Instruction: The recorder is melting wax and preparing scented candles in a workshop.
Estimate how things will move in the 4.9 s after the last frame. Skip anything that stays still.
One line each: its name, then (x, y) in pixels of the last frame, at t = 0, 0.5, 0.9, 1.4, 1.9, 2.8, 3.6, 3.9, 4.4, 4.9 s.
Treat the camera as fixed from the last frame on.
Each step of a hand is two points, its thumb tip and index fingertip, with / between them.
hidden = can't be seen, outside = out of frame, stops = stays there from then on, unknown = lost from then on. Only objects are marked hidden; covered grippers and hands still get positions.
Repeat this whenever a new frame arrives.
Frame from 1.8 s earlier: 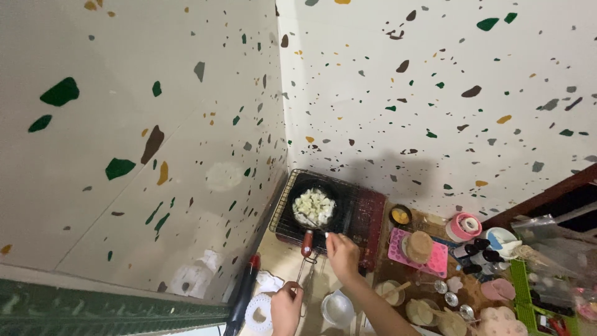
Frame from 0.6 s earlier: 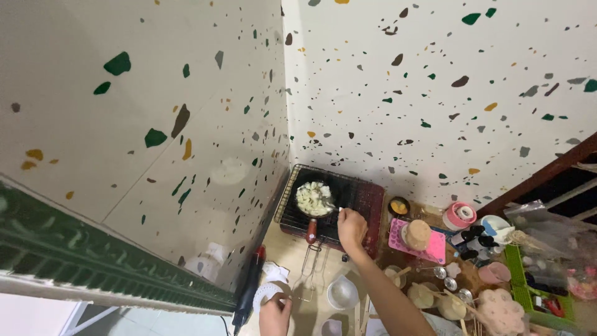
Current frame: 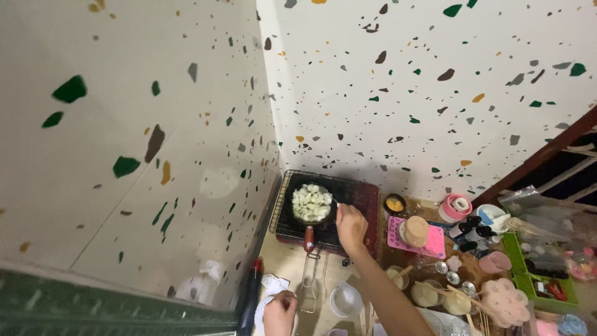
metal spoon: (333, 200) (318, 206) (327, 201) (318, 202) (325, 201) (330, 215) (338, 202) (330, 200) (323, 217) (336, 211)
left hand: (295, 298)/(292, 295) (313, 255)/(297, 245) (316, 249)/(306, 243) (313, 247)/(304, 245) (315, 248)/(306, 245) (317, 248)/(310, 248) (319, 250)/(313, 244) (320, 248)/(314, 244) (320, 249)/(313, 240) (320, 250)/(311, 245)
right hand: (340, 206)/(342, 211) (339, 211)/(338, 213) (336, 204)/(338, 204) (339, 209)/(339, 210) (336, 212)/(339, 210) (340, 230)/(342, 225) (346, 214)/(347, 210) (342, 211)/(344, 211) (334, 226)/(335, 221) (344, 220)/(345, 218)

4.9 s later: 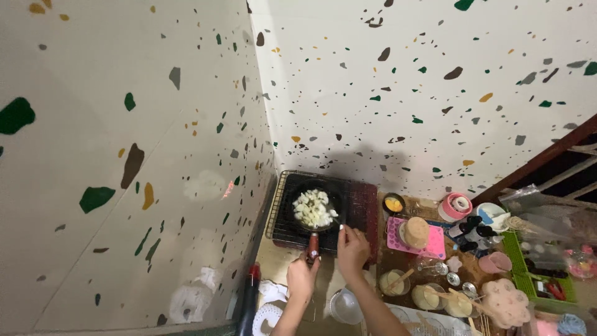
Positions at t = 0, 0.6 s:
left hand: (318, 260)/(308, 255) (296, 292)/(289, 281)
right hand: (342, 229)/(343, 227) (335, 245)/(335, 238)

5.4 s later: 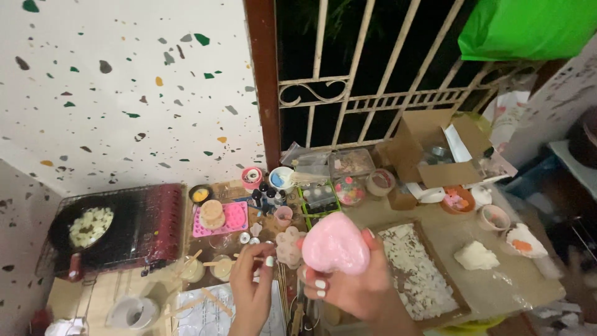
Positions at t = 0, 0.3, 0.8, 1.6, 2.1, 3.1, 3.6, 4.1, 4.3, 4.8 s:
pink heart-shaped candle: (335, 245) (333, 240) (328, 245) (322, 253) (303, 221) hidden hidden (320, 270) (306, 232) (299, 222)
clear plastic wrap: (335, 246) (333, 242) (330, 255) (325, 275) (297, 236) hidden hidden hidden (324, 250) hidden
left hand: (265, 260)/(267, 249) (308, 279)/(302, 250) unknown
right hand: (371, 226)/(307, 242) (366, 224)/(315, 229) unknown

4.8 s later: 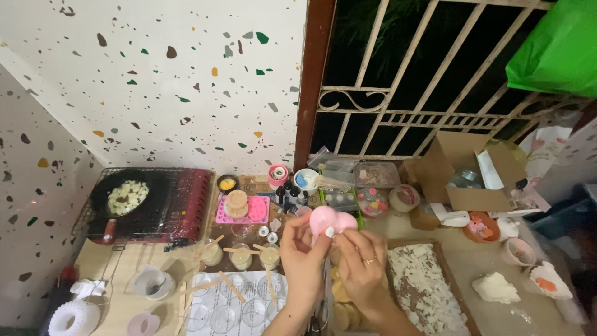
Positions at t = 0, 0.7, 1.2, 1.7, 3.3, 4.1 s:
pink heart-shaped candle: (331, 222) (339, 229) (342, 237) (343, 240) hidden (335, 254)
white foam net sleeve: (74, 320) (74, 320) (74, 320) (74, 320) (68, 322) (44, 221)
left hand: (328, 233)/(312, 217) (331, 239)/(325, 235) (316, 225)/(314, 209) (331, 234)/(338, 228) (109, 333)/(89, 325) (183, 266)/(165, 248)
right hand: (344, 248)/(340, 235) (343, 255)/(357, 212) (332, 256)/(350, 212) (340, 258)/(343, 217) (337, 219)/(344, 213) (186, 238)/(198, 203)

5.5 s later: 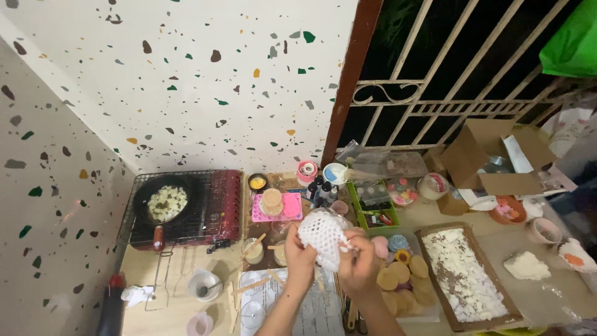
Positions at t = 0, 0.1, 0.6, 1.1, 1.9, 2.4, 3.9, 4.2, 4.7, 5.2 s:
pink heart-shaped candle: (380, 246) (380, 246) (380, 246) (380, 246) (379, 245) (429, 235) (406, 261) (413, 237) (421, 239) (414, 251)
white foam net sleeve: (324, 238) (324, 243) (326, 268) (362, 295) (374, 280) (414, 283) (413, 320) (433, 310) (459, 314) (447, 311)
clear glass cup: (326, 219) (327, 222) (326, 237) (343, 245) (349, 249) (379, 242) (382, 257) (386, 244) (399, 242) (397, 246)
left hand: (319, 240)/(312, 228) (322, 246)/(312, 228) (306, 234)/(331, 238) (318, 238)/(342, 239) (317, 236)/(356, 234) (354, 234)/(374, 229) (350, 241)/(380, 236) (367, 231)/(401, 236) (385, 229)/(400, 230) (393, 241)/(387, 229)
right hand: (344, 244)/(351, 239) (344, 245)/(351, 239) (336, 274)/(335, 268) (352, 275)/(356, 270) (377, 260)/(384, 235) (428, 257)/(429, 210) (409, 288)/(418, 238) (423, 261)/(410, 220) (434, 267)/(419, 218) (432, 270)/(420, 231)

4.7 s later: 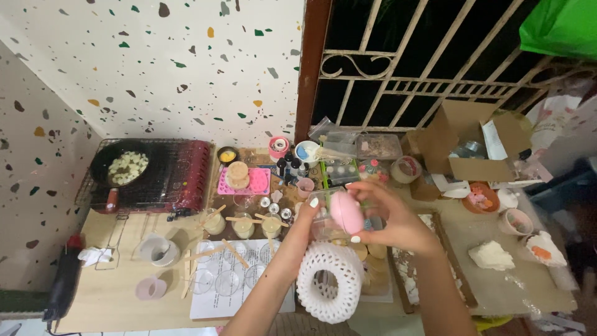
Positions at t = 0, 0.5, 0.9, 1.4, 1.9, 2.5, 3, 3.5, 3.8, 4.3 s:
pink heart-shaped candle: (346, 213) (339, 224) (340, 226) (348, 232) (354, 233) (364, 249) (348, 238) (348, 239) stops
white foam net sleeve: (329, 282) (323, 282) (330, 278) (336, 280) (335, 276) (325, 283) (329, 293) (331, 296) stops
clear glass cup: (328, 216) (329, 220) (333, 216) (342, 222) (334, 221) (327, 224) (339, 234) (342, 238) stops
left hand: (313, 202)/(334, 204) (323, 215)/(324, 203) (321, 223)/(322, 197) (318, 236)/(340, 202) (314, 232)/(336, 199) (296, 218)/(333, 203) (303, 218)/(347, 214) (310, 217)/(353, 225) (313, 217)/(350, 220) (312, 217)/(350, 221)
right hand: (355, 242)/(347, 191) (353, 245)/(348, 205) (351, 252)/(356, 214) (358, 258)/(362, 234) (367, 251)/(374, 228) (375, 279)/(373, 220) (348, 261)/(362, 213) (344, 266)/(360, 215) (345, 270)/(363, 215) (343, 271)/(363, 217)

